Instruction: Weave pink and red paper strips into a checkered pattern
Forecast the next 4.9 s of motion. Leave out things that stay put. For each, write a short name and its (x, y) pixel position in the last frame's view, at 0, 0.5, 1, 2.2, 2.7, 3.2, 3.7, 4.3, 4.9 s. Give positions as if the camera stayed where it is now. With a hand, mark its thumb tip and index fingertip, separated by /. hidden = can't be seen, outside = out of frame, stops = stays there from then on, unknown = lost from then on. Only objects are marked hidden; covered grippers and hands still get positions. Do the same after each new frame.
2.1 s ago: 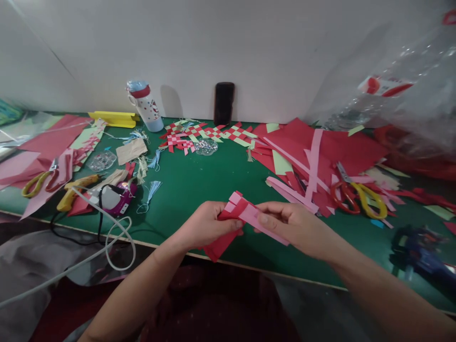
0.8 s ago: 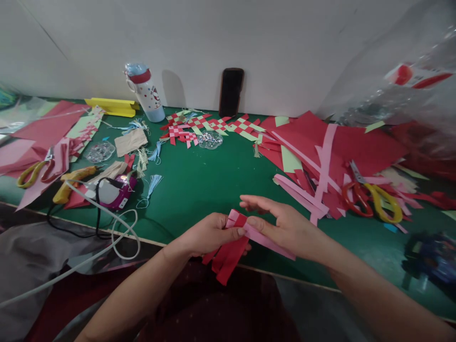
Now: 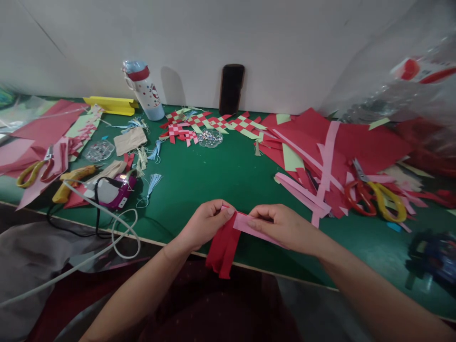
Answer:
red and pink paper strip weave: (233, 226) (233, 212) (224, 212) (220, 222) (220, 223) (220, 225) (220, 226) (216, 217) (210, 215)
left hand: (237, 208)/(234, 218) (237, 211)/(232, 207) (210, 213)/(220, 221) (216, 237)/(219, 227) (213, 235)/(219, 226) (213, 234)/(220, 226) (222, 245)/(220, 226) (213, 226)/(213, 229) (211, 233)/(214, 227)
right hand: (245, 219)/(255, 230) (248, 210)/(248, 217) (251, 218)/(239, 219) (247, 231)/(243, 220) (242, 227)/(240, 228) (246, 236)/(248, 236) (242, 231)/(237, 226) (243, 223)/(243, 206) (222, 210)/(219, 214)

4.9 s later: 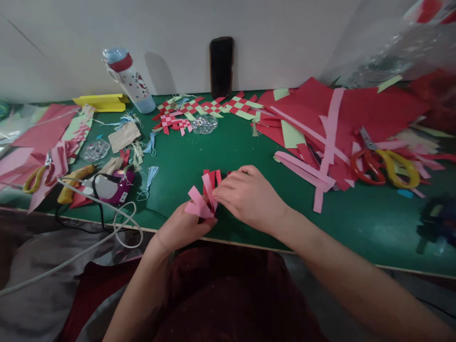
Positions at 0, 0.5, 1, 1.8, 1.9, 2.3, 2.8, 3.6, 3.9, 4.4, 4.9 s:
red and pink paper strip weave: (209, 199) (214, 200) (212, 200) (219, 210) (219, 209) (225, 210) (223, 208) (229, 213) (227, 213) stops
left hand: (212, 217)/(214, 211) (209, 215)/(208, 217) (210, 215)/(209, 216) (210, 220)/(217, 210) (208, 213)/(218, 206) (226, 223)/(220, 207) (226, 223)/(219, 210) (230, 228)/(220, 208) (223, 219)/(223, 207) (214, 214)/(221, 214) (208, 212)/(218, 216)
right hand: (220, 193)/(218, 197) (234, 204)/(238, 207) (228, 188)/(216, 187) (227, 192)/(227, 196) (227, 194)/(225, 197) (234, 199)/(229, 204) (230, 197)/(228, 203) (249, 210)/(247, 218) (246, 211)/(243, 220) (248, 220)/(242, 226) (252, 220)/(247, 228)

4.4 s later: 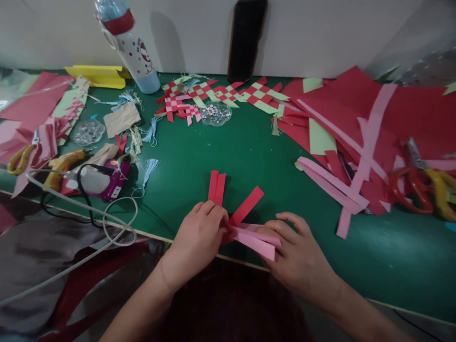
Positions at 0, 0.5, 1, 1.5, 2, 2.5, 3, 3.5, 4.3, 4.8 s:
red and pink paper strip weave: (233, 228) (232, 230) (228, 230) (226, 229) (229, 230) (229, 225) (229, 222) (231, 226) (222, 224) (226, 220)
left hand: (217, 225)/(226, 226) (211, 222)/(223, 228) (218, 222)/(224, 229) (218, 221)/(224, 230) (214, 223)/(224, 232) (221, 241)/(228, 217) (220, 239)/(228, 221) (225, 235)/(234, 219) (215, 275)/(217, 241) (239, 271)/(233, 223)
right hand: (260, 241)/(250, 245) (265, 243)/(256, 249) (262, 222)/(251, 218) (263, 223)/(252, 223) (280, 204)/(269, 194) (267, 211)/(252, 200) (243, 236)/(234, 217) (252, 255)/(237, 242) (238, 241)/(227, 222) (229, 197)/(218, 184)

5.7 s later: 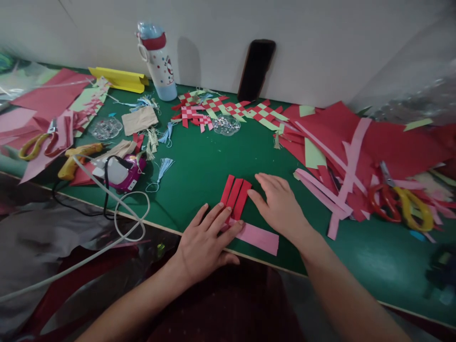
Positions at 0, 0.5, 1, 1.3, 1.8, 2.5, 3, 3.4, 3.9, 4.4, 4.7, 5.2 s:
red and pink paper strip weave: (238, 219) (234, 217) (235, 216) (235, 217) (232, 218) (233, 219) (233, 220) (228, 217) (229, 217) (230, 217) stops
left hand: (242, 264)/(243, 224) (240, 261)/(242, 223) (240, 261)/(241, 223) (238, 263)/(241, 224) (226, 265)/(233, 236) (218, 265)/(222, 233) (213, 261)/(219, 231) (211, 260)/(216, 228) (223, 251)/(224, 215) (219, 251)/(225, 221) (222, 261)/(233, 235) (224, 266)/(233, 231)
right hand: (249, 191)/(250, 178) (233, 184)/(232, 182) (239, 206)/(224, 196) (238, 204)/(225, 194) (254, 244)/(236, 233) (256, 251)/(241, 237) (252, 233)/(239, 219) (234, 209)/(222, 196) (234, 208)/(223, 197) (237, 205)/(225, 194) (253, 215)/(239, 205) (249, 242)/(238, 224)

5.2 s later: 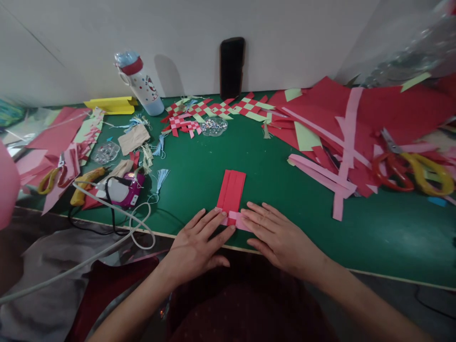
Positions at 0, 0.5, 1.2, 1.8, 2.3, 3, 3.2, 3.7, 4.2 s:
red and pink paper strip weave: (232, 213) (233, 212) (240, 237) (256, 203) (253, 206) (245, 168) (236, 203) (236, 218) (240, 220)
left hand: (231, 264)/(234, 228) (232, 265)/(234, 227) (230, 265)/(234, 229) (261, 215)/(253, 203) (258, 215)/(254, 202) (229, 186)/(230, 162) (226, 223)/(235, 214) (235, 247)/(238, 235) (239, 232)/(241, 231)
right hand: (251, 236)/(237, 220) (251, 236)/(237, 218) (269, 251)/(248, 243) (276, 207)/(264, 187) (269, 212)/(266, 214) (269, 176)/(258, 177) (261, 209)/(246, 209) (251, 233)/(245, 229) (245, 190)/(238, 180)

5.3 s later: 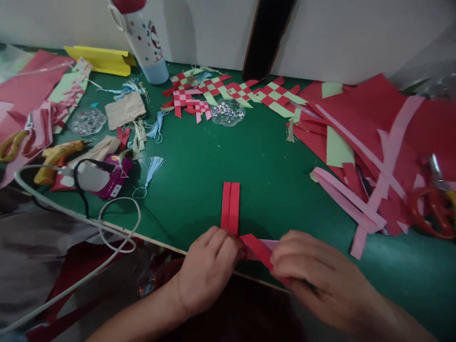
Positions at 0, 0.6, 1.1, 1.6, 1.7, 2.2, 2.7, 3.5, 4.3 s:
left hand: (238, 247)/(238, 256) (238, 246)/(242, 250) (238, 247)/(241, 252) (241, 249)/(246, 244) (240, 247)/(246, 244) (238, 243)/(244, 237) (239, 245)/(245, 246) (240, 248)/(246, 246) (240, 247)/(249, 245)

